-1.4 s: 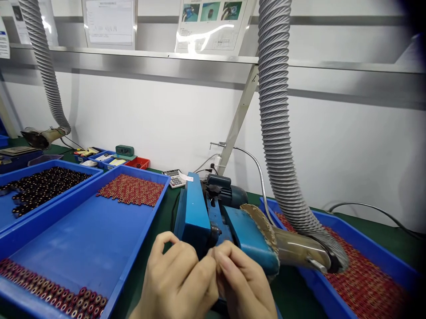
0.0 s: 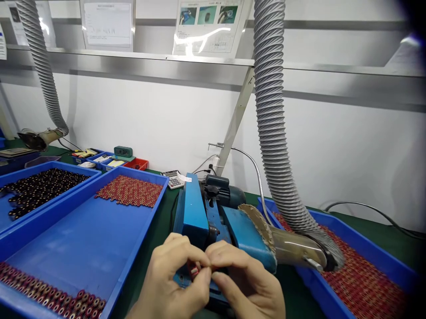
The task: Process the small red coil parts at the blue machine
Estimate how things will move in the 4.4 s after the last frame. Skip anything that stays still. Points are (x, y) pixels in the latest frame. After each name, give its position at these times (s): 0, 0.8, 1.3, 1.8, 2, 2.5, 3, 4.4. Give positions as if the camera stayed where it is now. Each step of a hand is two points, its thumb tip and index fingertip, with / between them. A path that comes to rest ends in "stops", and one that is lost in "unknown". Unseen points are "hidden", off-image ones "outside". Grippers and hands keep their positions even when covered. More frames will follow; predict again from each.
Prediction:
small red coil: (196, 271) (201, 250) (203, 247) (195, 253) (204, 247) (207, 254) (198, 269) hidden
left hand: (198, 260)/(206, 276) (203, 238)/(204, 246) (196, 259)/(201, 243) (185, 230)/(186, 241) (195, 253)/(197, 232) (205, 255)/(208, 254) (183, 228)/(183, 231) (199, 254)/(206, 266)
right hand: (216, 266)/(211, 269) (200, 244)/(203, 242) (205, 244)/(205, 240) (198, 249)/(199, 246) (207, 243)/(204, 237) (209, 243)/(213, 245) (198, 262)/(208, 259) (191, 256)/(200, 244)

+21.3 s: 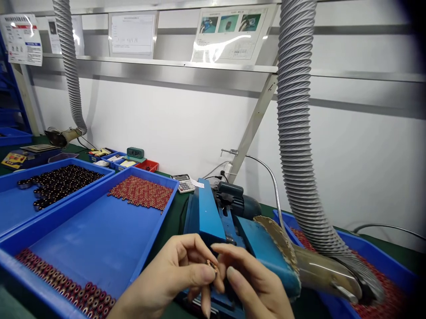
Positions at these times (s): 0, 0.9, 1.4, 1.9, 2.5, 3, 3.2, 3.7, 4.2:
small copper-red coil: (212, 267) (196, 259) (193, 256) (195, 261) (197, 266) (197, 268) (195, 265) stops
left hand: (218, 270)/(209, 267) (208, 254)/(208, 266) (199, 250)/(203, 265) (199, 249)/(207, 264) (200, 251)/(208, 266) (197, 249)/(208, 265) (198, 250)/(206, 266) stops
right hand: (217, 267)/(204, 249) (227, 253)/(226, 258) (216, 255)/(214, 251) (225, 249)/(218, 280) (223, 256)/(219, 273) (227, 253)/(220, 272) (213, 262)/(208, 264) (214, 265)/(211, 265) (216, 264)/(211, 267)

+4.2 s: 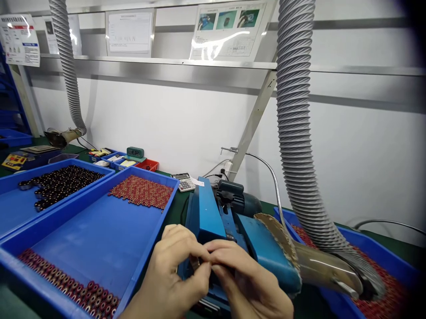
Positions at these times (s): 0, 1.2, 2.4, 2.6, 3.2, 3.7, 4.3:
small copper-red coil: (196, 261) (199, 264) (197, 249) (196, 247) (193, 247) (185, 244) (190, 241)
left hand: (199, 251)/(208, 266) (208, 261)/(211, 275) (202, 245)/(200, 250) (175, 220)/(174, 225) (195, 237)/(192, 241) (189, 250)/(196, 242) (188, 239)/(192, 235)
right hand: (216, 262)/(211, 265) (216, 263)/(213, 272) (199, 243)/(200, 245) (198, 247)/(199, 240) (195, 240)/(190, 237) (181, 242)/(188, 225) (186, 242)/(194, 237)

